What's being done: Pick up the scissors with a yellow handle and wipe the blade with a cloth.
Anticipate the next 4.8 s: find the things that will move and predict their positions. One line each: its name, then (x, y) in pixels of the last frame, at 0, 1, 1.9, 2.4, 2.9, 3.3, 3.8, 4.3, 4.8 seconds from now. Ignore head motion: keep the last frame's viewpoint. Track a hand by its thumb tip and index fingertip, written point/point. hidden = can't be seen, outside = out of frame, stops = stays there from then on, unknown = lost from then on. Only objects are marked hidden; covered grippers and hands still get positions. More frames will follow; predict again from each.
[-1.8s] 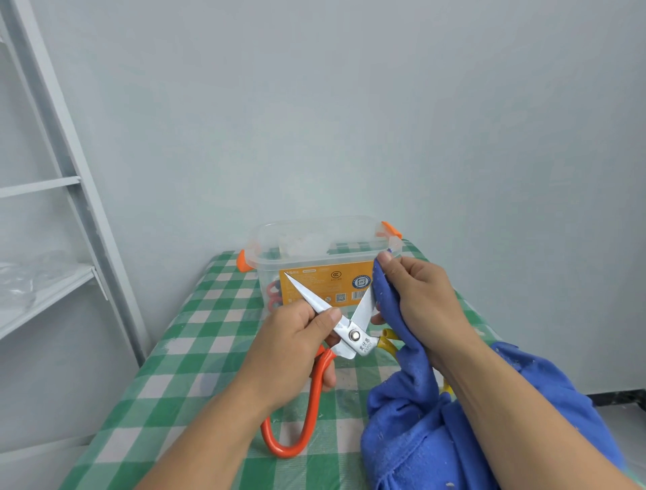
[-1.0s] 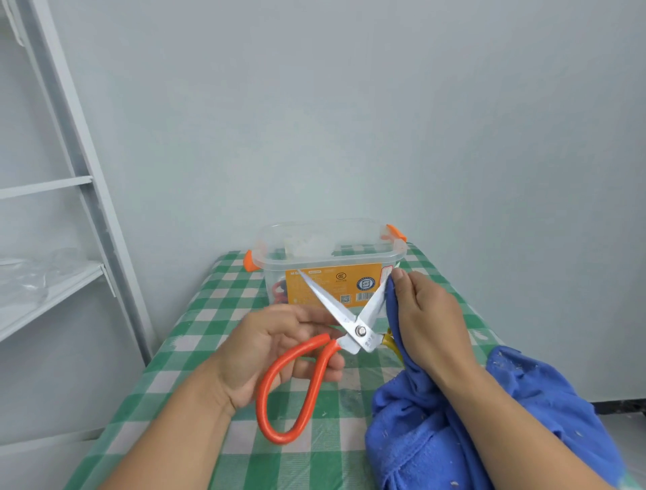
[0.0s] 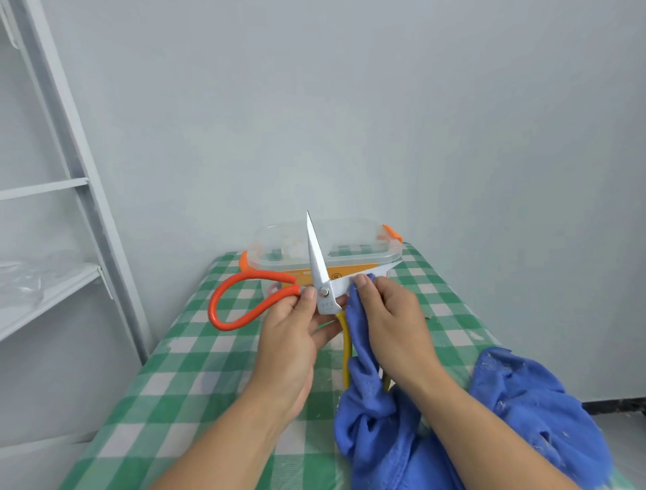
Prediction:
scissors with yellow and orange handles: (325, 294) (320, 316) (328, 324) (333, 326) (335, 330) (338, 321) (334, 322) (327, 321) (323, 317)
left hand: (308, 287)/(331, 289) (312, 288)/(328, 301) (327, 295)/(325, 317) (327, 298)/(332, 322) (331, 304)/(332, 325) (330, 299)/(333, 327) (330, 295)/(330, 321) (320, 298)/(326, 317) (310, 299)/(322, 312)
right hand: (357, 276)/(359, 316) (331, 302)/(346, 313) (341, 305)/(357, 314) (342, 295)/(347, 316) (333, 313)/(340, 312) (347, 285)/(348, 298) (372, 272)/(368, 284) (334, 309)/(360, 308) (362, 298)/(358, 294)

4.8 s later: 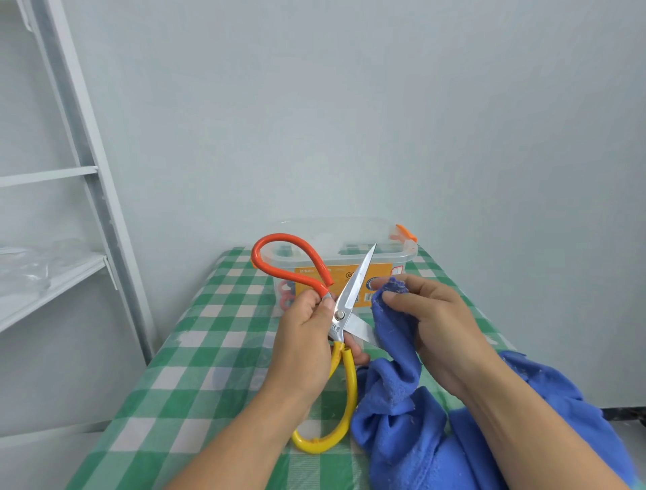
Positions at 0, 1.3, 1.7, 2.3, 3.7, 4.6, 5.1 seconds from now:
left hand: (328, 297)/(339, 311) (336, 299)/(352, 314) (330, 297)/(344, 313) (332, 297)/(348, 314) (338, 305)/(347, 320) stops
right hand: (382, 298)/(378, 293) (363, 313)/(383, 318) (377, 301)/(373, 297) (356, 309)/(367, 312) (359, 312)/(365, 333) (384, 285)/(387, 313) (355, 313)/(380, 335)

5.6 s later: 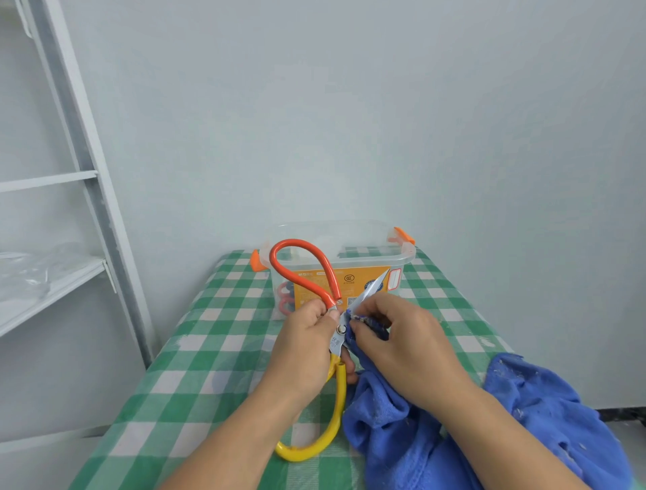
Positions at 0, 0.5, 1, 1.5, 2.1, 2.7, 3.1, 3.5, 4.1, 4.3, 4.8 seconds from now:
right hand: (355, 324)/(357, 325) (354, 332)/(346, 328) (357, 323)/(356, 328) (363, 322)/(357, 321) (358, 322)/(351, 333) (357, 321)/(356, 327) (378, 304)/(381, 316) (343, 310)/(370, 310) (402, 265)/(403, 304) (390, 282)/(394, 315) (351, 311)/(381, 337)

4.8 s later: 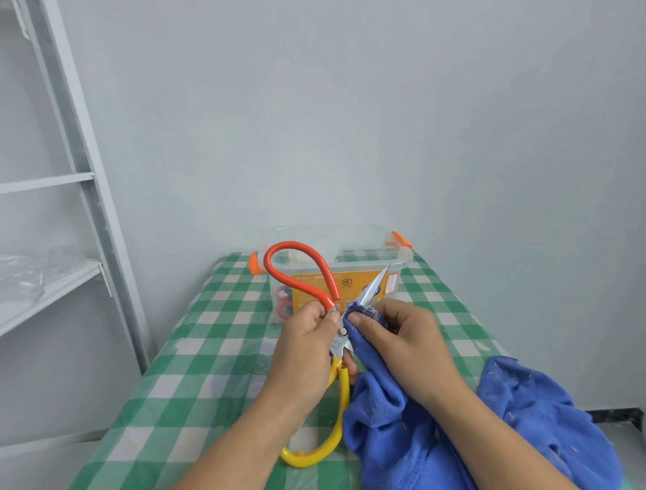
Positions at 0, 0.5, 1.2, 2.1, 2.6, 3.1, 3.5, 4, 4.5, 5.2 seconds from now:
scissors with yellow and orange handles: (341, 332) (354, 336) (354, 339) (334, 335) (353, 337) (346, 341) (350, 347) (340, 343) (348, 347) (341, 343)
left hand: (335, 311)/(340, 331) (355, 311)/(360, 332) (351, 315)/(361, 341) (341, 309)/(342, 318) (361, 317)/(353, 331) (348, 320)/(343, 332) (353, 324)/(352, 337) (346, 322)/(348, 335) (357, 322)/(352, 331) (346, 320)/(339, 332)
right hand: (350, 314)/(379, 340) (391, 275)/(400, 311) (388, 283)/(398, 312) (383, 294)/(390, 314) (385, 283)/(411, 310) (384, 290)/(399, 311) (390, 280)/(407, 306) (390, 290)/(402, 313) (373, 296)/(375, 298) (396, 288)/(395, 300)

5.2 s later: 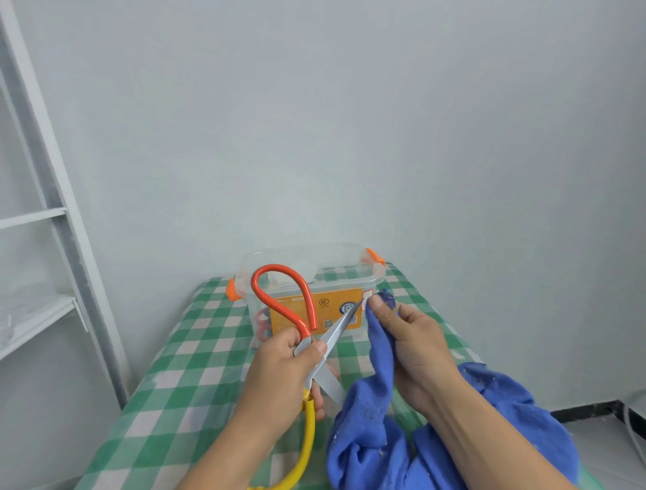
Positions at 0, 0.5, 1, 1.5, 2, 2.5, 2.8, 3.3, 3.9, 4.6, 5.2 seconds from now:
scissors with yellow and orange handles: (316, 366) (321, 368) (306, 352) (285, 307) (274, 304) (316, 320) (309, 314) (317, 309) (327, 322) (309, 325) (301, 320)
blue cloth: (401, 443) (398, 441) (413, 442) (425, 433) (432, 454) (409, 421) (408, 437) (413, 435) (425, 406) (431, 398) (412, 366)
left hand: (320, 342)/(314, 354) (330, 341)/(328, 350) (305, 327)/(307, 335) (281, 300)/(283, 305) (280, 314)/(279, 298) (337, 339)/(325, 324) (337, 360)/(331, 328) (339, 354)/(339, 326) (345, 365)/(341, 323) (327, 367)/(326, 321) (302, 322)/(308, 317)
right hand: (364, 308)/(365, 319) (332, 326)/(343, 328) (387, 295)/(391, 308) (376, 280)/(375, 308) (368, 379)/(382, 384) (364, 304)/(357, 290) (330, 329)/(311, 322) (333, 325)/(323, 328) (380, 292)/(370, 299) (385, 292)/(382, 284) (364, 253)/(372, 252)

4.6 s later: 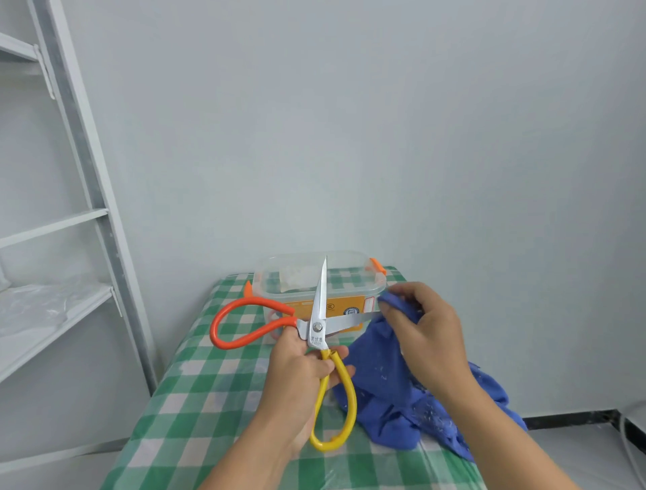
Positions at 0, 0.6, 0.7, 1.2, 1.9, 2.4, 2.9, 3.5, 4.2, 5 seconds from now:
scissors with yellow and orange handles: (318, 327) (311, 323) (313, 321) (317, 330) (321, 338) (310, 332) (314, 345) (296, 309) (292, 285) (320, 261)
blue cloth: (409, 394) (391, 370) (385, 394) (384, 403) (390, 393) (392, 372) (398, 379) (395, 390) stops
left hand: (331, 363)/(332, 325) (312, 325)/(317, 321) (316, 325)/(326, 317) (317, 336)/(326, 326) (319, 342)/(325, 338) (308, 337)/(317, 330) (312, 352)/(321, 351) (301, 315)/(306, 312) (315, 282)/(323, 286) (302, 280)/(306, 302)
right hand: (383, 304)/(380, 298) (366, 272)/(372, 273) (327, 299)/(326, 298) (333, 318)/(323, 317) (358, 306)/(344, 302) (392, 295)/(385, 286) (375, 297)/(361, 298) (372, 326)/(357, 311) (327, 311)/(334, 332) (352, 283)/(354, 299)

